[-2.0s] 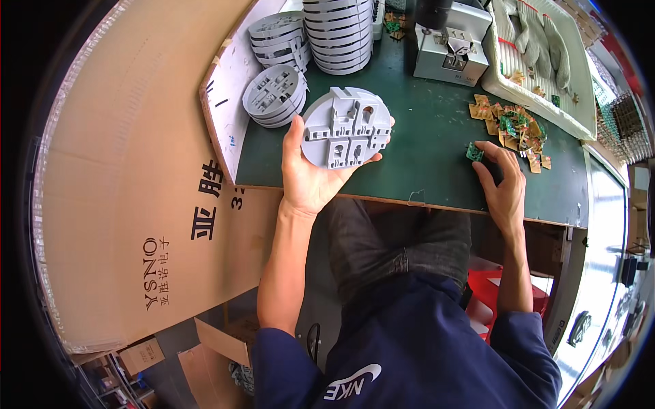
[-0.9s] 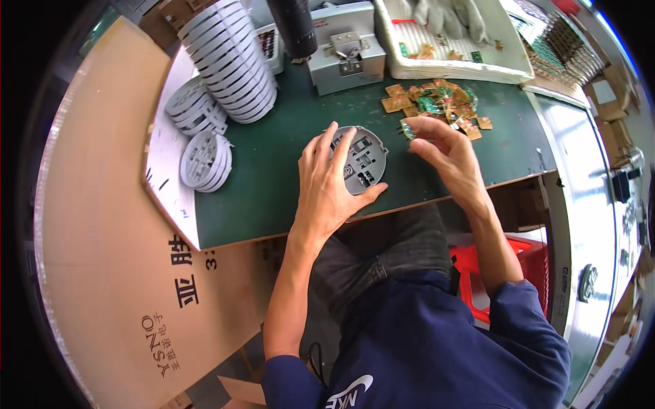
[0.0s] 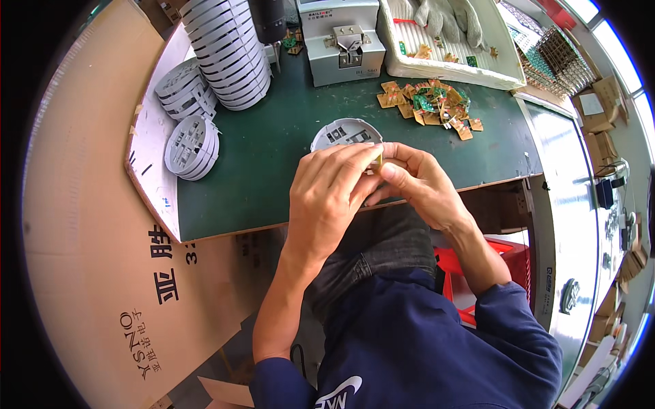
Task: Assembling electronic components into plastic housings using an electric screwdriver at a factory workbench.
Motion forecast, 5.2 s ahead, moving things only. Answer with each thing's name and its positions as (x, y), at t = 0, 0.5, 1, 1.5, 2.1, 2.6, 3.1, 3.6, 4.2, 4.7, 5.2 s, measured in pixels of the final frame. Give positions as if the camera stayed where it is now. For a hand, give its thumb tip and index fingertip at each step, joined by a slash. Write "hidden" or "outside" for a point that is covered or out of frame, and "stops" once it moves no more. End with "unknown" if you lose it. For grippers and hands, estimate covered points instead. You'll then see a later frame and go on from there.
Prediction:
small green and tan circuit board: (380, 161) (382, 160) (376, 163) (372, 130) (339, 120) (340, 124) (336, 126) (342, 128) stops
left hand: (373, 177)/(376, 143) (370, 178)/(360, 166) (367, 178)/(356, 168) (368, 178)/(312, 128) (378, 174)/(332, 132) (355, 154)/(334, 134) (380, 179)/(321, 131) (376, 176)/(329, 131) stops
right hand: (382, 167)/(363, 155) (380, 176)/(372, 149) (374, 178)/(369, 149) (384, 143)/(373, 119) (352, 129)/(338, 111) (352, 133)/(341, 112) (349, 131)/(335, 115) (354, 133)/(339, 117) (359, 131)/(351, 118) (367, 138)/(352, 125) outside

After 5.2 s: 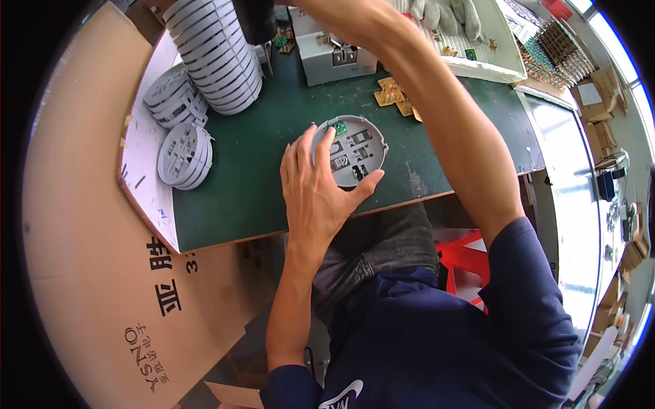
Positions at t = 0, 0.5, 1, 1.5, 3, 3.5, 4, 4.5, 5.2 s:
round gray plastic housing: (348, 150) (349, 151) (350, 152) (348, 152) (351, 153) (507, 120) (530, 156) (567, 250) (567, 250)
round gray plastic housing: (179, 153) (179, 153) (179, 153) (179, 153) (183, 146) (205, 140) (328, 157) (309, 168) (290, 174)
small green and tan circuit board: hidden hidden hidden hidden hidden hidden hidden (426, 101) (376, 140)
black electric screwdriver: (255, 18) outside (353, 36) (345, 46) (333, 11) (323, 25) stops
right hand: outside outside outside (302, 33)/outside (318, 76)/(327, 36) (517, 133)/(514, 124) (544, 138)/(544, 112) (430, 111)/(427, 92) (377, 151)/(371, 128)

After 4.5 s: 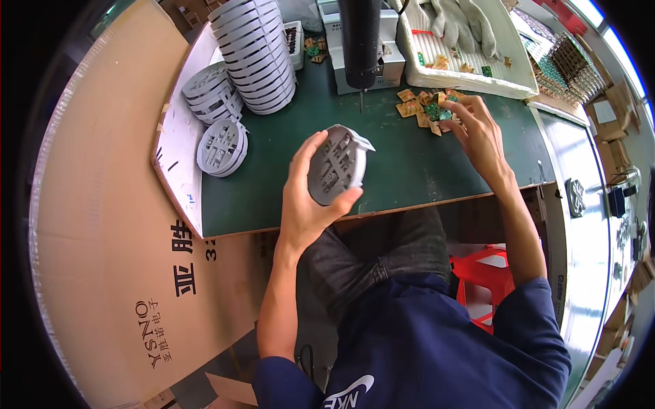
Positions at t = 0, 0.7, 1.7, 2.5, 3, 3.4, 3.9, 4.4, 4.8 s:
round gray plastic housing: (337, 166) (318, 168) (361, 158) stops
small green and tan circuit board: (445, 113) (399, 146) (397, 150) (343, 139) stops
black electric screwdriver: (360, 39) (360, 39) (360, 39) (360, 39) (358, 32) (356, 25) (370, 25) (372, 27) (355, 58)
left hand: (360, 191)/(323, 136) (264, 167)/(335, 134) (387, 164)/(379, 154) (382, 185)/(332, 139) (378, 184)/(340, 142) (380, 187)/(341, 142) unknown
right hand: (449, 123)/(446, 105) (399, 155)/(394, 135) (400, 162)/(390, 136) (353, 146)/(338, 131) (370, 107)/(366, 81) outside outside outside (316, 38)/(317, 19)

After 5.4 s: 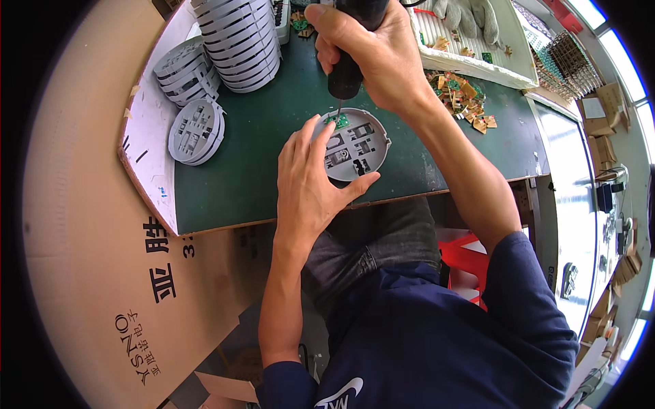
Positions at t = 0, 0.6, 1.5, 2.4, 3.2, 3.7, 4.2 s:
round gray plastic housing: (350, 145) (351, 145) (583, 279) stops
round gray plastic housing: (193, 130) (193, 130) (197, 124) (335, 140) (292, 156) (288, 162) (266, 259)
small green and tan circuit board: hidden hidden hidden hidden (461, 111) (441, 119) (429, 126)
black electric screwdriver: (355, 35) (343, 39) outside stops
right hand: (310, 8)/(323, 12) (294, 40)/(309, 32) (338, 127)/(351, 52) (559, 150)/(561, 135) (472, 107)/(457, 106) (444, 117)/(425, 100) (442, 125)/(425, 105)

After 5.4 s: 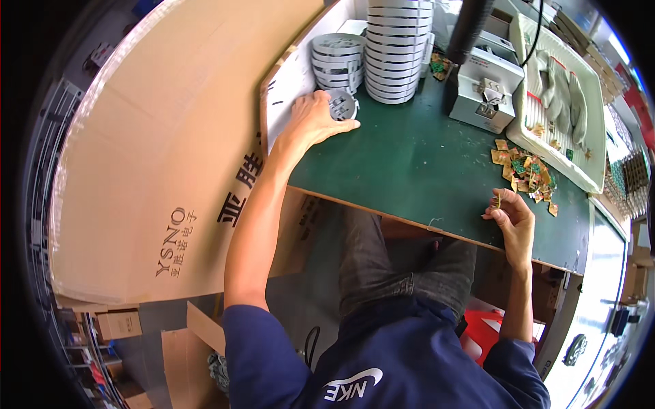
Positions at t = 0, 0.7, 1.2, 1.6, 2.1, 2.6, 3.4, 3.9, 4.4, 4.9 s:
round gray plastic housing: (334, 106) (394, 154) (444, 180) (452, 178) stops
small green and tan circuit board: (497, 201) (497, 196) (490, 183) (490, 187) (483, 190) (481, 194) (482, 194) (480, 161) (447, 158) (453, 158)
left hand: (356, 127)/(323, 96) (354, 135)/(411, 123) (453, 213)/(459, 163) (471, 194)/(471, 183) (467, 197)/(469, 188) (462, 198)/(467, 192) (459, 194)/(465, 185) (452, 197)/(433, 144) (460, 209)/(439, 149) (461, 207)/(439, 156)
right hand: (492, 208)/(494, 190) (491, 204)/(493, 187) (481, 196)/(485, 173) (481, 200)/(487, 175) (473, 200)/(479, 181) (470, 205)/(477, 185) (472, 208)/(475, 182) (476, 178)/(475, 154) (447, 167)/(444, 146) (505, 89)/(511, 65)

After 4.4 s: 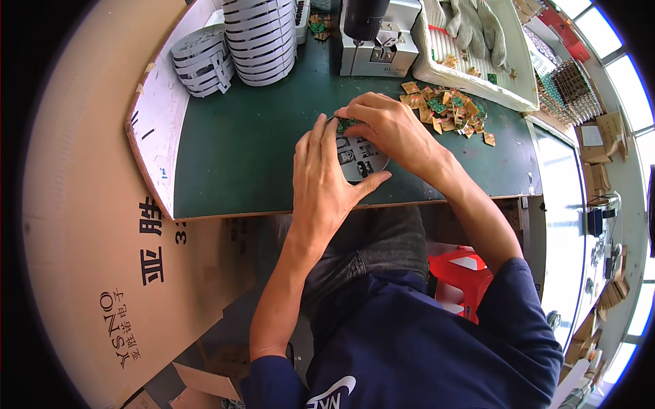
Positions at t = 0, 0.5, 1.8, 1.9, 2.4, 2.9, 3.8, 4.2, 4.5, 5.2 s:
round gray plastic housing: (356, 147) (357, 145) (356, 144) (356, 145) (358, 144) (359, 144) (363, 143) (363, 143) (416, 152) (563, 209)
round gray plastic housing: hidden hidden hidden hidden hidden hidden outside outside outside (357, 141)
small green and tan circuit board: (346, 124) (352, 121) (352, 121) (352, 121) (352, 121) (352, 121) (352, 121) (352, 121) (393, 136) hidden
black electric screwdriver: (365, 18) (365, 18) (407, 14) (408, 27) (387, 38) (381, 42) outside outside stops
right hand: (351, 133)/(341, 111) (395, 22)/outside outside outside (346, 4)/outside (336, 16)/(339, 18) outside (351, 199)/(347, 139) (412, 185)/(412, 170) (519, 160)/(521, 136)

